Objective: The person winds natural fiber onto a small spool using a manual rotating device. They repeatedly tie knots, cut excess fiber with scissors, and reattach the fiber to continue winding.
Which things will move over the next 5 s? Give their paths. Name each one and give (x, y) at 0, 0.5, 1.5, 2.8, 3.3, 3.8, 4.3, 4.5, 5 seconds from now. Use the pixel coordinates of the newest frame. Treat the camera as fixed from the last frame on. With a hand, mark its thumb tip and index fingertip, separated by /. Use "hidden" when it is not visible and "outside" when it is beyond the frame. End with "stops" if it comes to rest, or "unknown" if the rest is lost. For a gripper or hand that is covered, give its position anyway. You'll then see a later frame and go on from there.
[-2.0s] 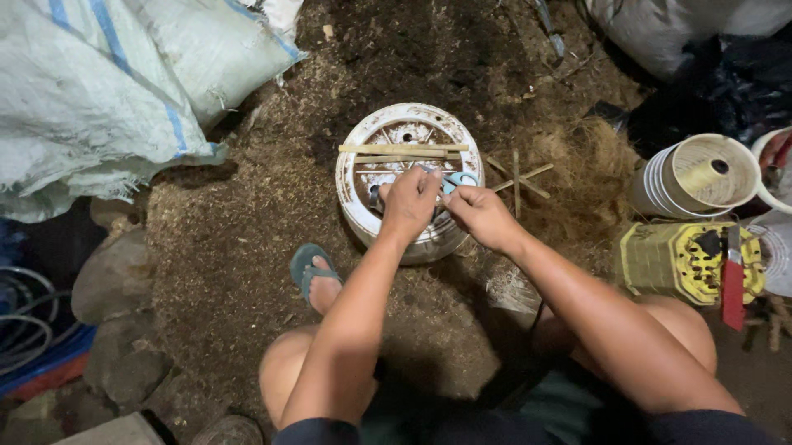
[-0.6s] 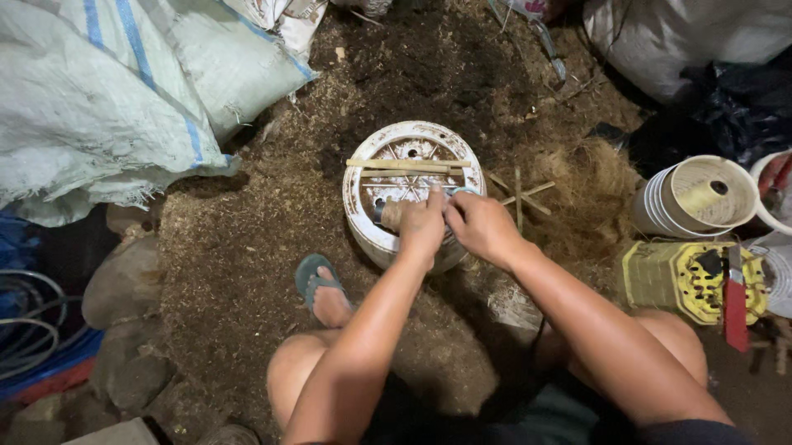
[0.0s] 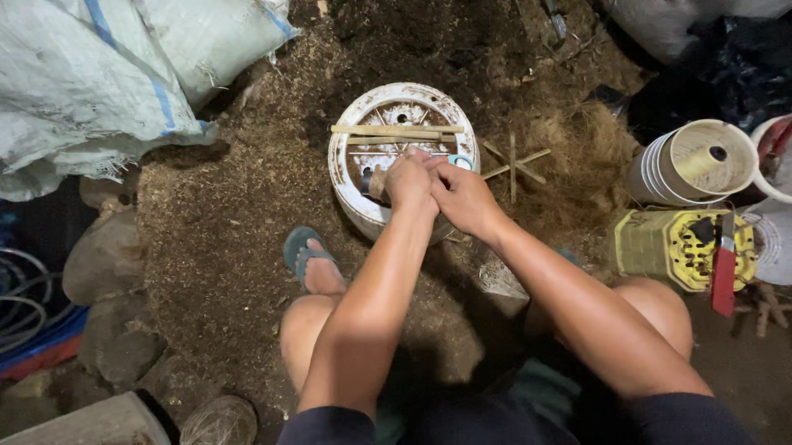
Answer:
spool of brown twine: (380, 184) (378, 193) (380, 194) (373, 178) (404, 183) (404, 183) (404, 183) (404, 183) hidden
left hand: (414, 148)/(426, 154) (411, 146)/(417, 143) (408, 142)/(417, 142) (399, 153)/(387, 159) (457, 183)/(459, 178) (465, 196)/(468, 186) (467, 192)/(467, 185) (449, 162)/(449, 160) (425, 153)/(427, 143)
right hand: (431, 181)/(434, 187) (434, 190)/(441, 197) (437, 186)/(437, 205) (456, 189)/(467, 202) (462, 174)/(469, 195) (473, 185)/(477, 196) (475, 177)/(480, 189) (484, 141)/(481, 159) (472, 183)/(465, 166)

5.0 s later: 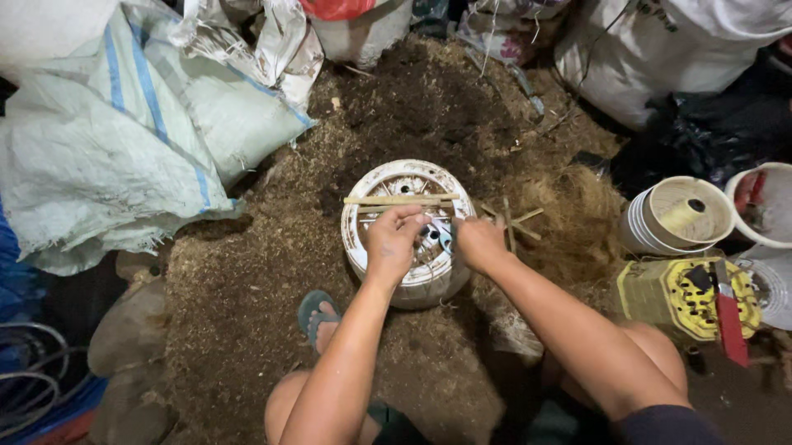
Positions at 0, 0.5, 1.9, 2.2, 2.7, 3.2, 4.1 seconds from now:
spool of brown twine: hidden hidden (401, 241) (409, 237) (403, 225) (418, 302) (389, 268)
left hand: (419, 216)/(421, 208) (403, 208)/(411, 206) (390, 251)/(377, 223) (416, 259)/(399, 214) (414, 247)/(385, 198) (429, 318)/(413, 256) (412, 279)/(376, 223)
right hand: (466, 241)/(459, 227) (457, 252)/(453, 231) (464, 229)/(466, 229) (430, 252)/(440, 246) (460, 254)/(448, 258) (482, 274)/(474, 279) (475, 303)/(468, 312)

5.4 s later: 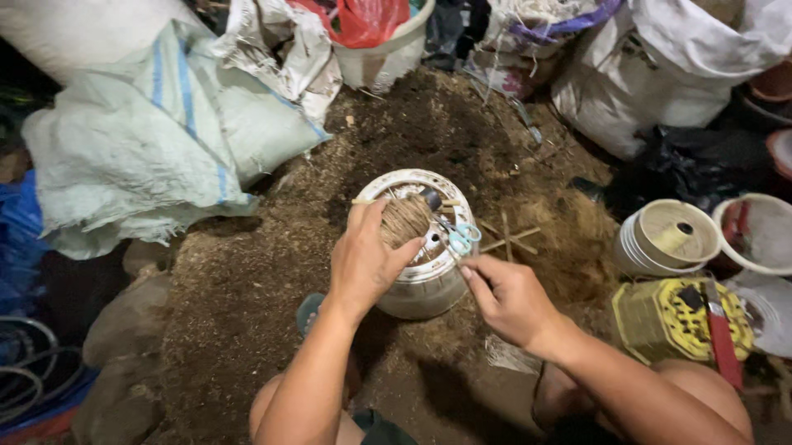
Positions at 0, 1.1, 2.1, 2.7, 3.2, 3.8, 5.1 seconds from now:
spool of brown twine: (406, 219) (418, 224) (410, 229) (446, 275) (432, 248) (415, 220) (415, 222)
left hand: (421, 245)/(387, 200) (425, 255)/(403, 203) (417, 263)/(402, 207) (441, 305)/(439, 253) (434, 284)/(435, 233) (431, 250)/(412, 211) (419, 235)/(397, 215)
right hand: (466, 272)/(459, 262) (462, 275)/(459, 273) (457, 283)/(461, 282) (472, 248)/(477, 246) (463, 275)/(457, 275) (464, 272)/(462, 273) (436, 264)/(436, 269)

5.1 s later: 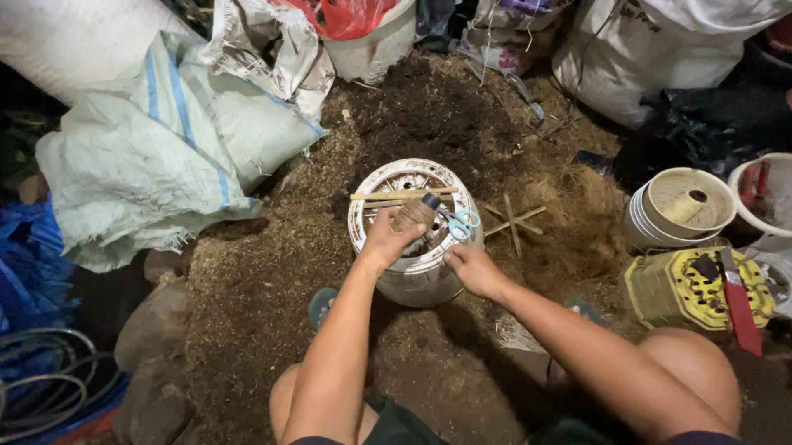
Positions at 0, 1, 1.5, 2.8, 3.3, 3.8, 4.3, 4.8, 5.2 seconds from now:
spool of brown twine: (413, 216) (427, 220) (435, 223) stops
length of brown twine: hidden hidden hidden outside (725, 260) (662, 268) (666, 277) (551, 246) (560, 299)
left hand: (423, 228)/(401, 208) (403, 254)/(390, 204) (364, 231)/(351, 185) outside (518, 266)/(518, 267) (425, 295)/(425, 292) (466, 276)/(463, 237) (466, 229)/(474, 233) (438, 229)/(442, 229)
right hand: (444, 256)/(445, 260) (562, 233)/(563, 200) (764, 324)/(766, 317) outside outside outside (755, 202)/(747, 201) (619, 283)/(607, 272) (701, 345)/(710, 346)

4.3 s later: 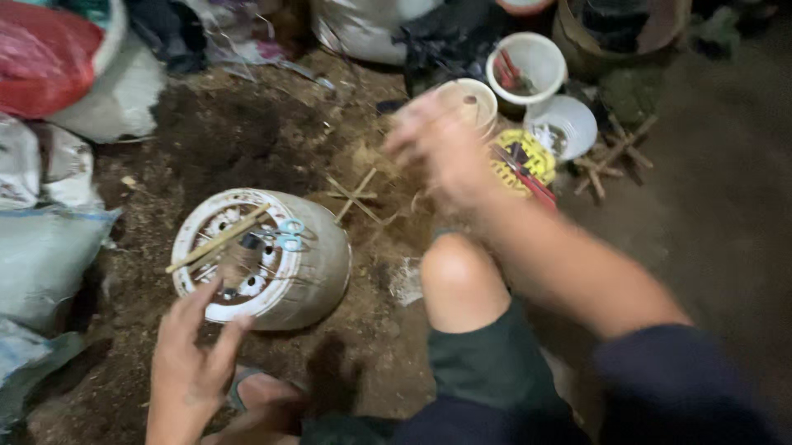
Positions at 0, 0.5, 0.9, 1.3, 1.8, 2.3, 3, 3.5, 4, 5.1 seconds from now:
red-handled cutter: (527, 179) (527, 179) (527, 179) (527, 179) (527, 179) (527, 179) (502, 266) (532, 230) (512, 163) (499, 168)
length of brown twine: (402, 213) (313, 240) (385, 260) (383, 256) (369, 192) (311, 259) (250, 343) (250, 350) (260, 356) (278, 330)
left hand: (245, 324)/(220, 289) (212, 284)/(223, 282) (210, 289)/(215, 286) (242, 287)/(250, 285) (240, 284)/(243, 284) (298, 276)/(299, 263) (201, 325)/(220, 329) (207, 327)/(227, 329) (214, 345)/(233, 350) (249, 291)/(273, 291)
right hand: (413, 120)/(411, 121) (391, 231)/(382, 226) (511, 217)/(517, 213) (517, 204)/(517, 206) (494, 110)/(491, 103) (326, 239)/(311, 225) (508, 266)/(510, 262) (536, 245)/(536, 238) (503, 189)/(507, 186) (440, 190)/(444, 157)

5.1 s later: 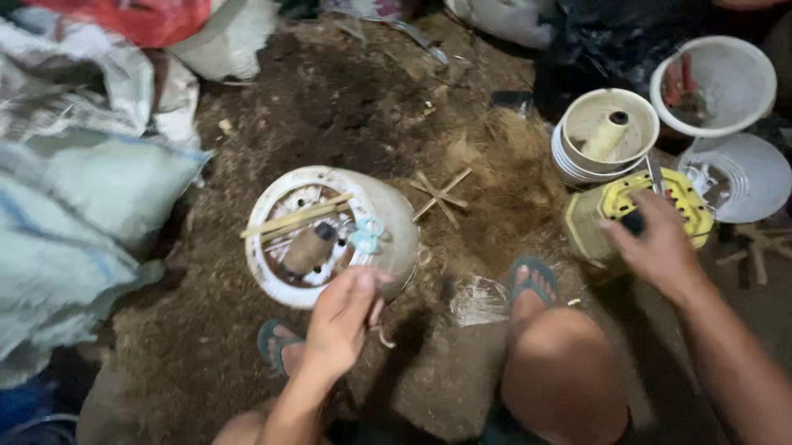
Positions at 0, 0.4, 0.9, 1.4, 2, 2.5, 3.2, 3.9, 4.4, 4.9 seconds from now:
length of brown twine: (382, 325) (330, 345) (355, 256) (330, 310) (354, 309) (358, 296) (357, 298) (363, 296) (363, 284) (348, 260)
left hand: (365, 276)/(386, 281) (282, 295)/(306, 307) (259, 284)/(277, 278) (299, 291)/(295, 269) (348, 315)/(348, 299) (348, 304)/(355, 297) (348, 304)/(352, 297) (352, 305)/(357, 303) (353, 294)/(359, 292) (324, 276)/(336, 278)
right hand: (591, 224)/(610, 187) (364, 305)/(357, 299) (428, 212)/(433, 214) (374, 322)/(367, 311) (369, 306)/(361, 304) (367, 304)/(353, 284) (368, 303)/(360, 288) (376, 289)/(367, 279) (375, 274)/(366, 266) (375, 245)/(367, 241)

